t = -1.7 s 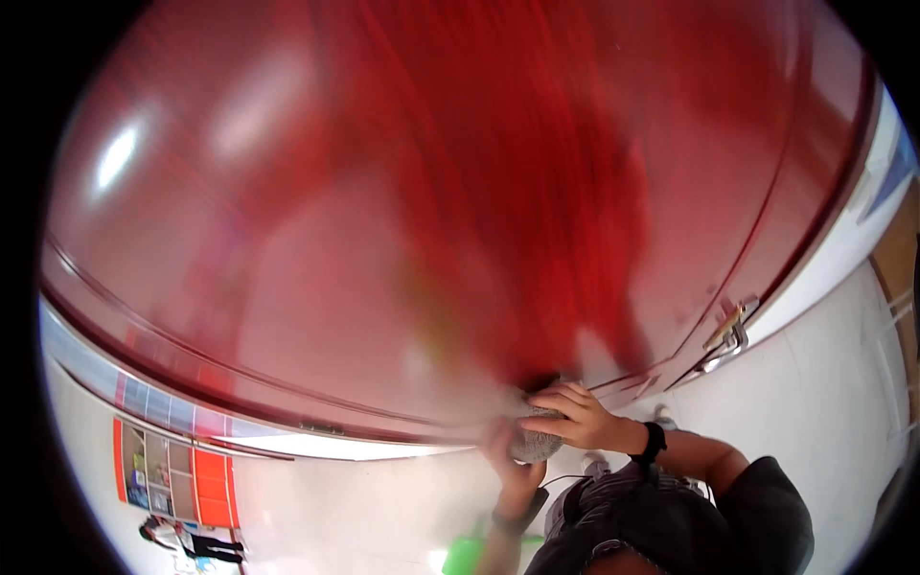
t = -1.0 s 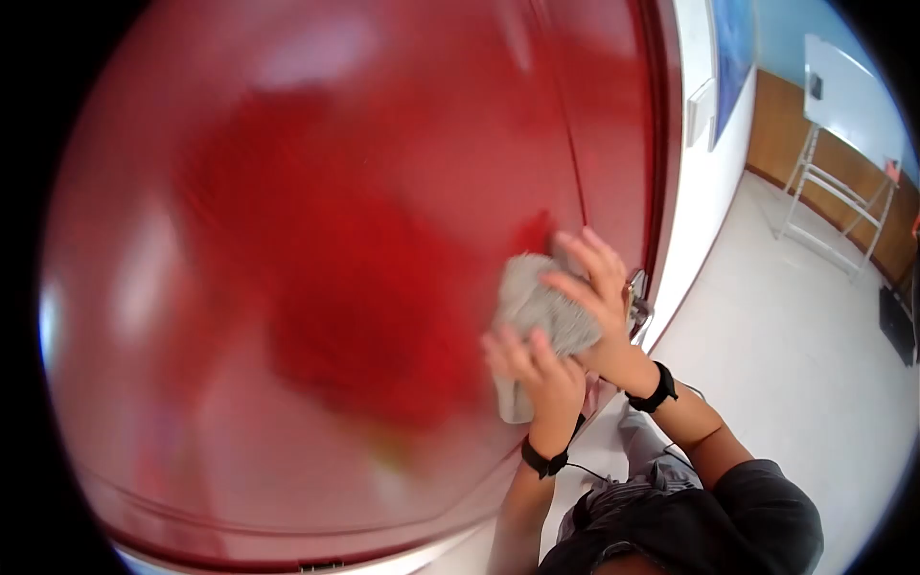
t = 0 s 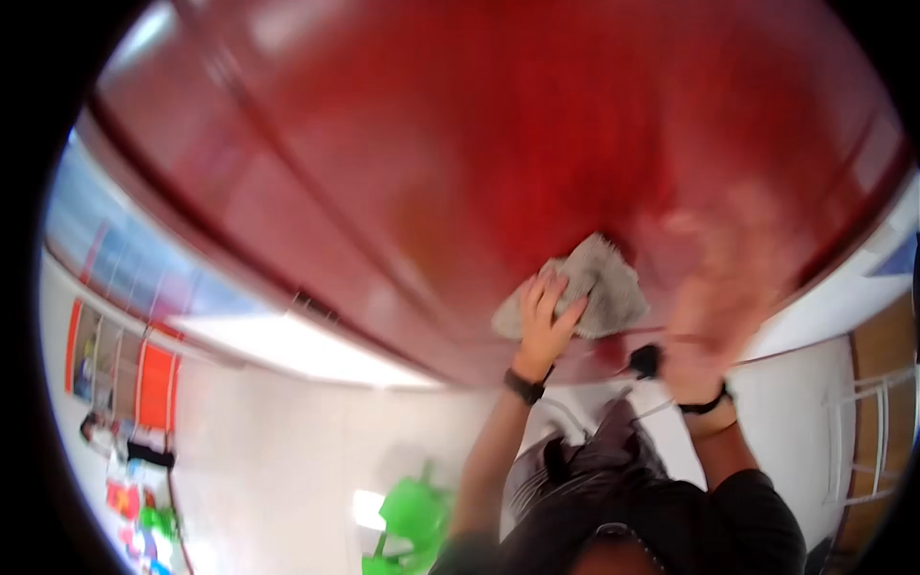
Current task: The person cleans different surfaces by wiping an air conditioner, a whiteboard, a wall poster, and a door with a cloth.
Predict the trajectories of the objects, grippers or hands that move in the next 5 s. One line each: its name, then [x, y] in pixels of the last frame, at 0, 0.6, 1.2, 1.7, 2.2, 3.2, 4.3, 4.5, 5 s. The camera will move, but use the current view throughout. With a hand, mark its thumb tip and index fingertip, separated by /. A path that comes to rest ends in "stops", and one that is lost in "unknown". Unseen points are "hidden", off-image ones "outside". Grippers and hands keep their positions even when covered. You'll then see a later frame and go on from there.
gray cleaning cloth: [586, 292] [431, 325] [334, 286] [497, 234] [773, 251] [374, 280] [504, 332] [564, 321] [755, 349]
left hand: [575, 308]/[579, 299] [423, 331]/[394, 318] [344, 288]/[324, 286] [521, 273]/[471, 231] [750, 282]/[764, 254] [408, 310]/[371, 308] [525, 357]/[506, 344] [577, 353]/[558, 336] [738, 387]/[738, 362]
right hand: [630, 325]/[689, 217] [685, 480]/[826, 344] [537, 314]/[543, 237] [473, 302]/[460, 254] [770, 267]/[799, 242] [342, 324]/[292, 285] [490, 362]/[468, 338] [550, 350]/[534, 325] [757, 358]/[767, 345]

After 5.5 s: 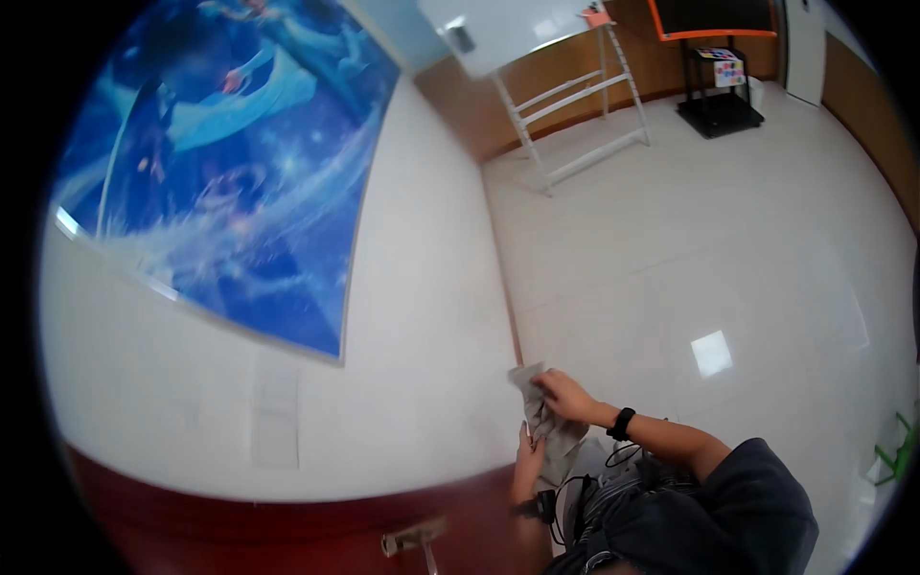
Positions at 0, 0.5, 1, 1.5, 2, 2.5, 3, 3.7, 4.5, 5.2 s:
gray cleaning cloth: [548, 417] [571, 266] [625, 135] [613, 60] [562, 43] [537, 7] [495, 6] [491, 15] outside [480, 31]
left hand: [541, 439]/[525, 424] [557, 249]/[560, 258] [613, 116]/[617, 124] [594, 65]/[594, 69] [545, 55]/[545, 57] [541, 17]/[530, 15] [504, 23]/[490, 24] [494, 18]/[485, 14] [544, 18]/[539, 13] [497, 36]/[486, 38]
right hand: [547, 397]/[536, 383] [580, 252]/[573, 255] [641, 143]/[637, 139] [626, 47]/[619, 52] [568, 33]/[571, 31] [539, 8]/outside outside [503, 13]/[500, 10] outside [484, 27]/[473, 21]

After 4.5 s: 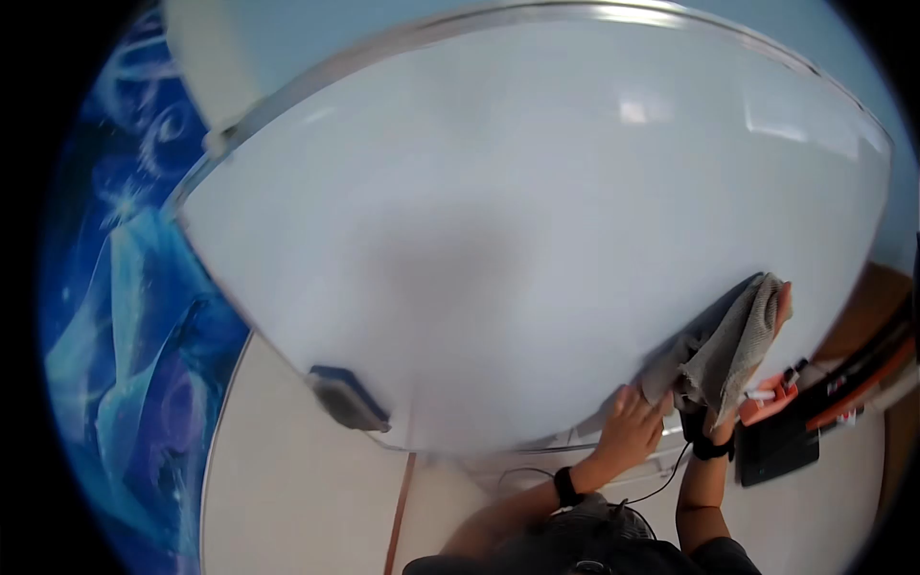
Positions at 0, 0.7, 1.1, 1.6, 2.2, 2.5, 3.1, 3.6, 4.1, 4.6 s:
gray cleaning cloth: [719, 352] [407, 409] [609, 360] [781, 373] [830, 321] [793, 324] [838, 321] [685, 325] [563, 406] [765, 370]
left hand: [662, 421]/[667, 389] [461, 444]/[423, 429] [611, 395]/[603, 361] [777, 379]/[793, 352] [814, 349]/[823, 311] [783, 349]/[778, 311] [795, 336]/[822, 306] [659, 375]/[630, 357] [588, 426]/[539, 418] [759, 410]/[746, 360]
right hand: [743, 316]/[784, 291] [421, 417]/[383, 384] [640, 373]/[663, 351] [757, 393]/[775, 373] [812, 343]/[826, 318] [775, 354]/[798, 304] [830, 308]/[848, 294] [683, 368]/[707, 300] [564, 442]/[554, 392] [752, 386]/[775, 340]

